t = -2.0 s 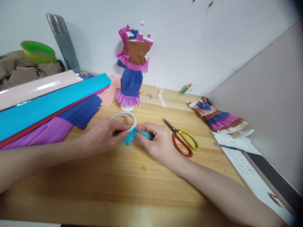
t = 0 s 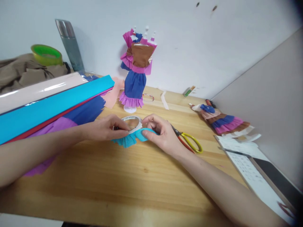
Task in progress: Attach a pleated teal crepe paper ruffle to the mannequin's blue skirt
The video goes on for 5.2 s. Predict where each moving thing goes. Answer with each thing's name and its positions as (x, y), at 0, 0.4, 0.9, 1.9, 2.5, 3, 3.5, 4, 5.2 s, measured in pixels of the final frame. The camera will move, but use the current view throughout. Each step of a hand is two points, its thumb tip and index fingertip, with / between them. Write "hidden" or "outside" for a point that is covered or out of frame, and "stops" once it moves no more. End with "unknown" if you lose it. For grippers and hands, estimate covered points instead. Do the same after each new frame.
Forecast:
white double-sided tape roll: (130, 125) (129, 131) (128, 135) (125, 144) (127, 142) (129, 130) (128, 127) (127, 125) (128, 122)
teal crepe paper ruffle strip: (132, 138) (132, 146) (127, 149) (126, 155) (131, 156) (130, 145) (130, 143) (130, 140) (130, 139)
left hand: (131, 135)/(120, 142) (127, 141)/(114, 146) unknown
right hand: (142, 133)/(142, 126) (136, 144)/(136, 139) (139, 148)/(138, 146) (143, 156)/(141, 151) (142, 147)/(134, 146) (142, 126)/(137, 124) (134, 120)/(146, 129) (139, 131)/(141, 133) (137, 132)/(141, 135)

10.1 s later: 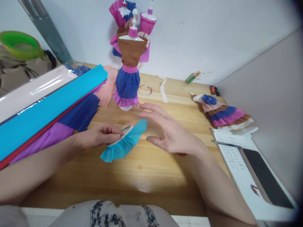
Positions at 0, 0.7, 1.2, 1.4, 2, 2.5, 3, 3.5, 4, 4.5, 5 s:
teal crepe paper ruffle strip: (125, 144) (127, 144) (128, 152) (129, 153) (123, 149) stops
left hand: (125, 138)/(114, 150) (125, 144)/(115, 152) (123, 152)/(109, 156) (123, 153)/(109, 157) (124, 145)/(113, 150) (123, 145)/(113, 151) (123, 146)/(113, 152) (123, 144)/(112, 149) (124, 147)/(113, 153) (125, 147)/(116, 153) (125, 146)/(119, 153)
right hand: (146, 134)/(135, 118) (139, 132)/(133, 120) (134, 147)/(135, 147) (135, 143)/(134, 148) (133, 143)/(131, 144) (133, 142)/(132, 144) (132, 142)/(129, 144) (133, 141)/(131, 145) (132, 142)/(135, 141) (135, 140)/(139, 139) (136, 140)/(137, 141)

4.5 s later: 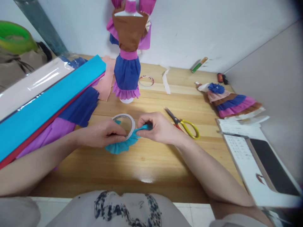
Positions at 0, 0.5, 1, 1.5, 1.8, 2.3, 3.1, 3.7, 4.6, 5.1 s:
white double-sided tape roll: (123, 127) (122, 127) (122, 126) (123, 129) (124, 131) (121, 123) (120, 122) (119, 121) (118, 126) (121, 121)
teal crepe paper ruffle strip: (126, 144) (126, 143) (125, 143) (126, 146) (126, 147) (129, 132) (133, 129) (131, 128) (132, 131) (130, 132)
right hand: (136, 133)/(141, 132) (138, 133)/(139, 134) (138, 134)/(140, 137) (136, 132)/(139, 133) (136, 132)/(140, 133) (151, 112)/(157, 121) (133, 125)/(139, 125) (136, 128)/(136, 129) (145, 115)/(134, 126) (131, 127)/(133, 126)

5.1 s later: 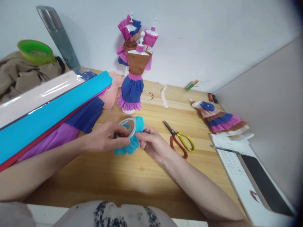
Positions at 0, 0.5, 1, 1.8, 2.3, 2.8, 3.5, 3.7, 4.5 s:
white double-sided tape roll: (125, 129) (122, 135) (128, 136) (126, 133) (126, 133) (125, 134) (127, 132) stops
teal crepe paper ruffle strip: (134, 140) (130, 142) (131, 146) (129, 145) (129, 145) (128, 147) (130, 141) stops
left hand: (131, 141)/(124, 146) (127, 137)/(122, 147) (129, 145)/(119, 151) (127, 141)/(117, 146) (127, 140)/(118, 147) (128, 141)/(118, 147) stops
right hand: (135, 135)/(136, 134) (141, 126)/(143, 127) (140, 147)/(141, 146) (133, 145)/(133, 149) (134, 141)/(139, 146) (132, 140)/(137, 145) (134, 141)/(139, 144) (133, 143)/(137, 143) (135, 139)/(139, 141)

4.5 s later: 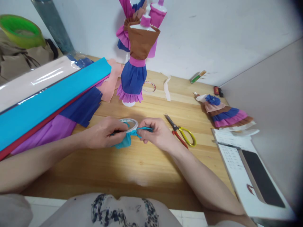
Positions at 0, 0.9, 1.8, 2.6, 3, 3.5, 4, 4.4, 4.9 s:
white double-sided tape roll: (127, 125) (129, 125) (125, 116) (123, 116) (125, 119) (126, 121) (126, 119) (129, 119) (129, 120)
teal crepe paper ruffle strip: (128, 137) (129, 134) (133, 124) (133, 124) (135, 127) (133, 132) (130, 132) (130, 134) (133, 132)
left hand: (127, 134)/(119, 142) (131, 132)/(126, 142) (127, 124)/(118, 134) (125, 126)/(119, 134) (126, 130)/(121, 137) (126, 130)/(120, 138) (128, 129)/(121, 136) (130, 130)/(121, 136) (128, 129)/(119, 137)
right hand: (135, 133)/(139, 135) (134, 126)/(142, 131) (131, 133)/(133, 135) (141, 120)/(141, 129) (136, 124)/(141, 123) (139, 128)/(141, 131) (132, 137)/(135, 140) (131, 141)/(135, 148) (139, 133)/(144, 140)

